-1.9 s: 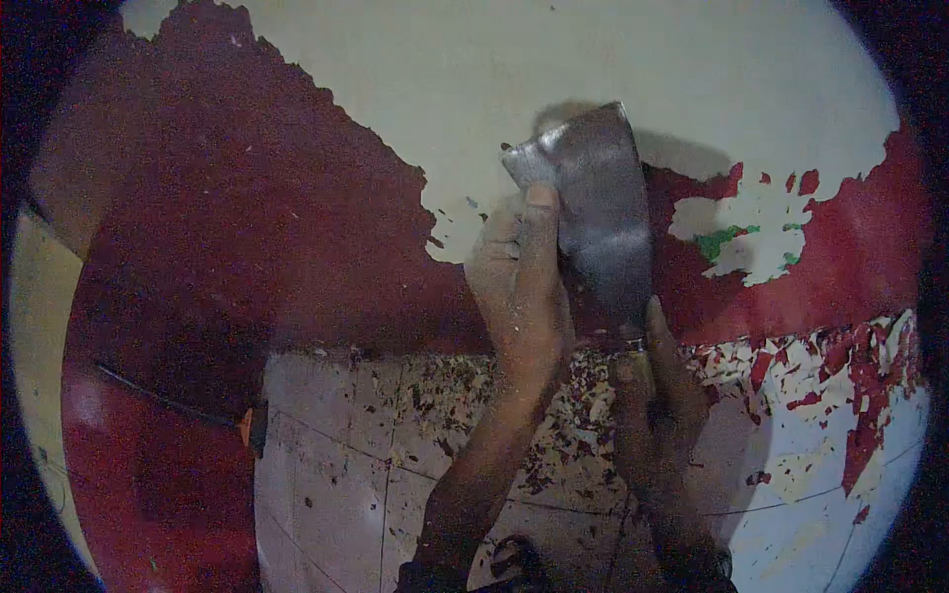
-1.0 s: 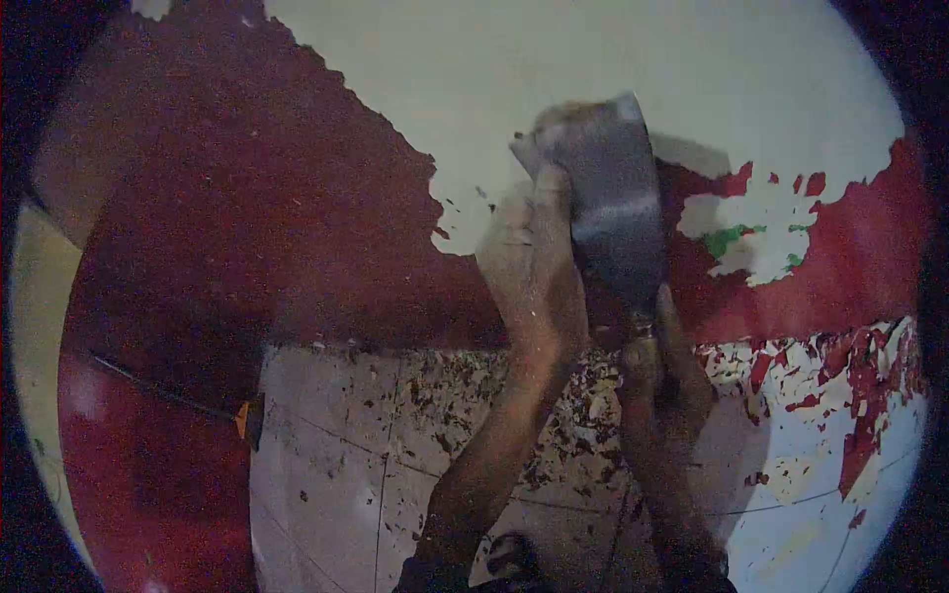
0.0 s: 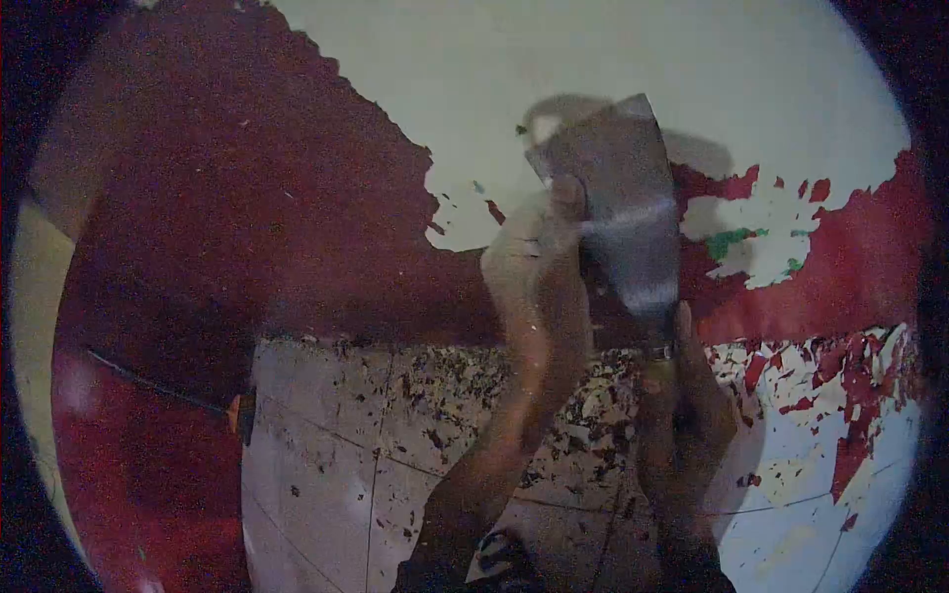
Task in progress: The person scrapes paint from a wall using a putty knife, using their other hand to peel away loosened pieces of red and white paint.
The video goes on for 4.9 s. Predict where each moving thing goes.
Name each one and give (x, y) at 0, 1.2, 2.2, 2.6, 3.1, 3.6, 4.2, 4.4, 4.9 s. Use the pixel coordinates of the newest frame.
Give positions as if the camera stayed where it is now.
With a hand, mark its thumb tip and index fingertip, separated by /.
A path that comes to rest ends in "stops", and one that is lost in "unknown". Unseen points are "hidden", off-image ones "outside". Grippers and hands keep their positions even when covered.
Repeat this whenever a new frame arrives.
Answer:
metal putty knife with wooden handle: (633, 245) (637, 234) (628, 216) (641, 220) (633, 228) (630, 228) (642, 232) (834, 258) (801, 280)
left hand: (555, 172)/(578, 216) (570, 206)/(568, 194) (548, 164)/(566, 150) (561, 163)/(585, 186) (555, 155)/(581, 185) (542, 172)/(569, 179) (582, 203)/(582, 221) (555, 198)/(512, 173) (607, 351)/(601, 336)
right hand: (648, 364)/(681, 302) (659, 369)/(687, 306) (659, 359)/(683, 294) (669, 356)/(690, 288) (660, 364)/(686, 290) (656, 359)/(678, 291) (689, 356)/(726, 293) (788, 362)/(820, 318) (774, 373)/(798, 334)

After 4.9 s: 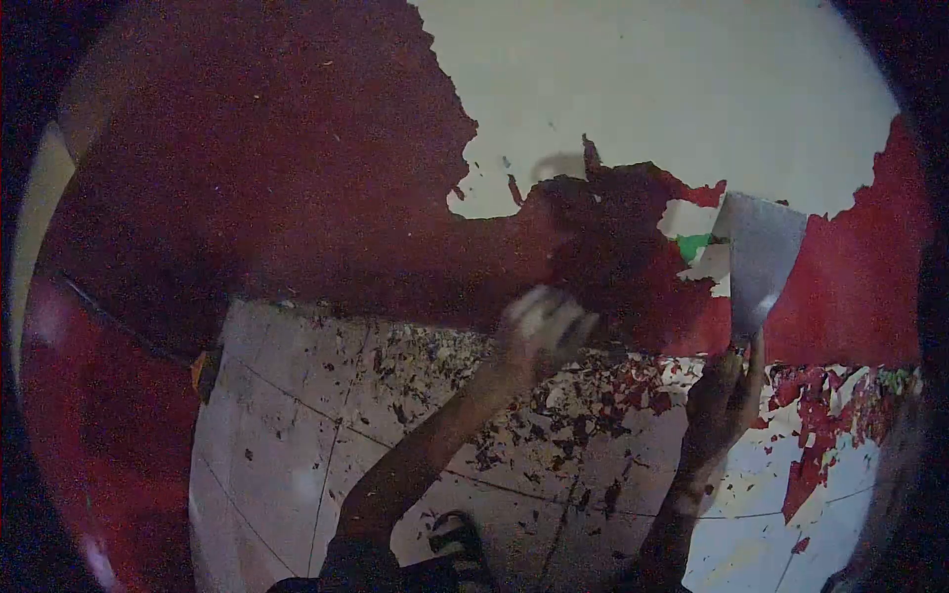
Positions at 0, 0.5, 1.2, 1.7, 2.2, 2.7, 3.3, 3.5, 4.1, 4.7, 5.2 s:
metal putty knife with wooden handle: (758, 285) (563, 254) (537, 244) (534, 239) (541, 246) (545, 236) (545, 235) (544, 233) (552, 241) (551, 241) (538, 238)
left hand: (583, 329)/(579, 316) (510, 224)/(525, 219) (486, 206)/(501, 225) (489, 199)/(505, 202) (493, 197)/(508, 199) (494, 192)/(511, 190) (495, 194)/(511, 199) (493, 190)/(509, 194) (496, 195)/(507, 202) (501, 199)/(517, 204) (486, 195)/(502, 203)
right hand: (729, 359)/(753, 332) (584, 337)/(603, 298) (545, 332)/(571, 297) (542, 330)/(568, 295) (541, 328)/(572, 293) (558, 341)/(585, 302) (560, 336)/(586, 296) (556, 333)/(582, 295) stops

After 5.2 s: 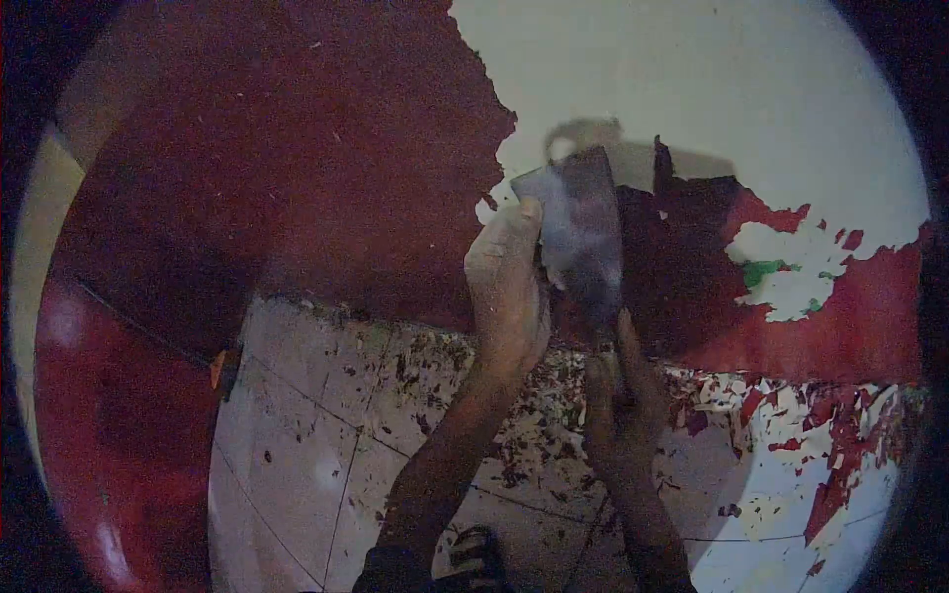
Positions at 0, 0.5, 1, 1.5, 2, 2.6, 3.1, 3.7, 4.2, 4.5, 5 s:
metal putty knife with wooden handle: (586, 258) (617, 230) (617, 239) (596, 209) (616, 230) (629, 230) (621, 236) (561, 194) (621, 232) (616, 248) (610, 258)
left hand: (524, 205)/(543, 215) (529, 167)/(548, 177) (521, 191)/(550, 203) (539, 163)/(566, 205) (546, 187)/(573, 204) (549, 181)/(585, 190) (548, 203)/(559, 192) (507, 195)/(546, 186) (572, 220)/(591, 223) (565, 230)/(591, 229) (538, 225)/(585, 249)
right hand: (602, 367)/(630, 319) (629, 358)/(657, 294) (618, 352)/(647, 296) (611, 347)/(639, 283) (624, 356)/(656, 288) (637, 345)/(663, 284) (634, 359)/(660, 288) (608, 338)/(635, 269) (645, 361)/(661, 298) (637, 372)/(672, 298) (631, 377)/(673, 304)

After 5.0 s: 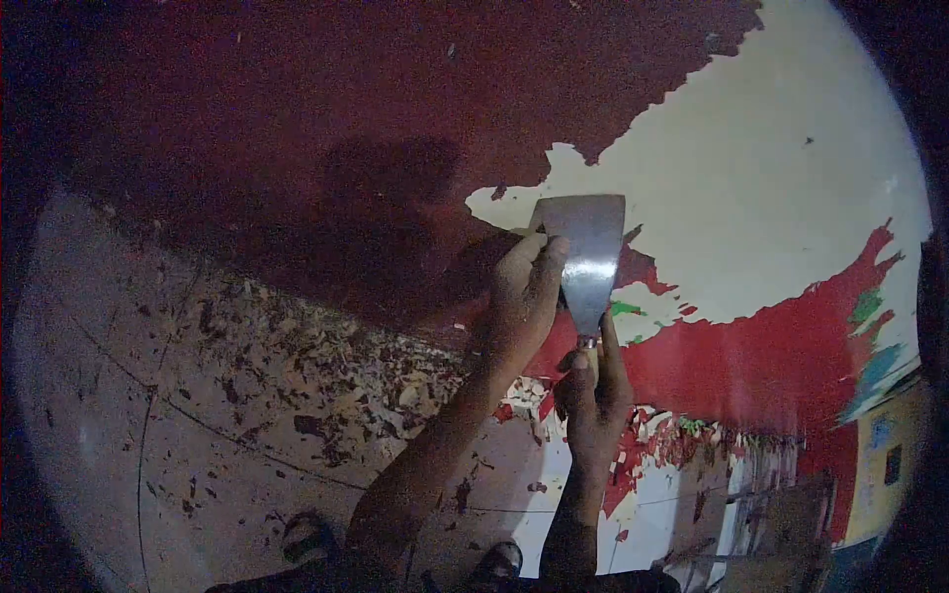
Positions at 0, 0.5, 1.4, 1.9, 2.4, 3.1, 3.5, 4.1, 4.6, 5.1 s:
metal putty knife with wooden handle: (587, 277) (584, 273) (593, 247) (600, 263) (598, 251) (597, 243) (582, 233) (560, 248) (569, 266) (563, 263)
left hand: (560, 237)/(562, 263) (560, 242)/(563, 255) (564, 212)/(566, 239) (567, 215)/(561, 244) (565, 209)/(571, 229) (567, 208)/(559, 228) (558, 196)/(547, 216) (546, 210)/(540, 233) (565, 234)/(555, 241) (571, 219)/(544, 225)
right hand: (581, 357)/(603, 316) (577, 345)/(603, 309) (587, 331)/(604, 297) (589, 334)/(613, 300) (586, 327)/(614, 288) (587, 325)/(611, 287) (560, 323)/(587, 287) (539, 323)/(565, 288) (543, 340)/(564, 309) (543, 333)/(546, 299)

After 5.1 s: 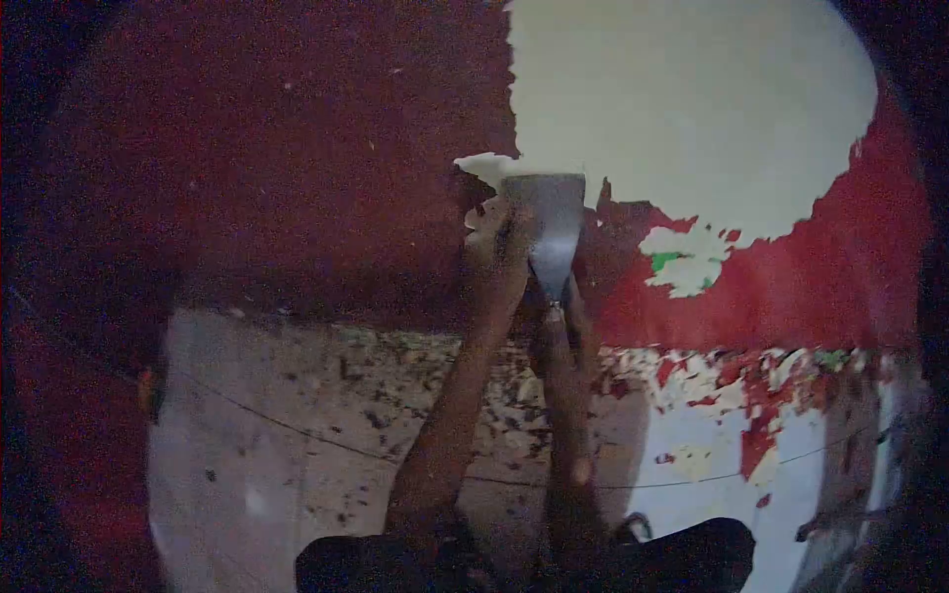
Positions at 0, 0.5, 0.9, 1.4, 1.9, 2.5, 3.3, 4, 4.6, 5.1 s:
metal putty knife with wooden handle: (552, 245) (541, 235) (548, 241) (559, 240) (559, 225) (581, 231) (581, 222) (567, 233) (585, 237) (534, 249)
left hand: (526, 209)/(523, 219) (518, 204)/(520, 221) (527, 205)/(530, 223) (530, 198)/(539, 228) (533, 200)/(537, 221) (549, 203)/(551, 216) (549, 197)/(557, 219) (527, 216)/(552, 220) (519, 215)/(546, 223) (497, 236)/(521, 238)
right hand: (553, 311)/(562, 278) (547, 309)/(557, 273) (551, 300)/(563, 266) (562, 305)/(571, 275) (566, 308)/(584, 272) (590, 298)/(601, 264) (607, 294)/(609, 256) (612, 302)/(611, 262) (602, 296)/(600, 257) (577, 292)/(573, 256)

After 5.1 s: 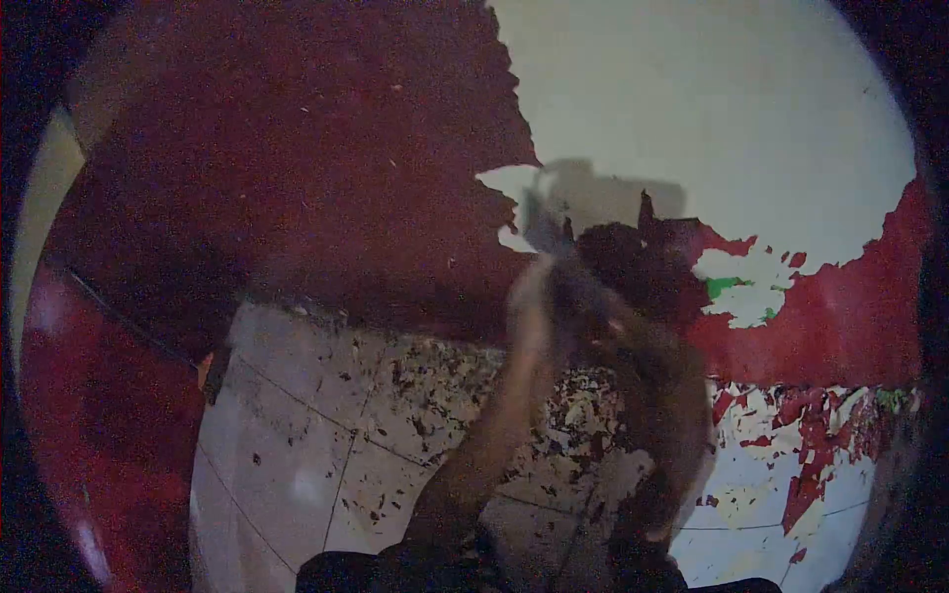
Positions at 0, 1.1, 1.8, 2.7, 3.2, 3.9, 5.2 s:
metal putty knife with wooden handle: (568, 271) (661, 294) (625, 328) (575, 270) (593, 259) (601, 249) (595, 243)
left hand: (533, 256)/(562, 257) (479, 180)/(412, 164) (562, 352)/(568, 341) (543, 239)/(555, 239) (564, 233)/(556, 207) (565, 229)/(578, 247) (566, 225)/(574, 247)
right hand: (603, 326)/(604, 283) (688, 376)/(695, 339) (648, 405)/(660, 366) (582, 356)/(613, 306) (587, 340)/(617, 298) (606, 337)/(632, 298) (599, 327)/(624, 285)

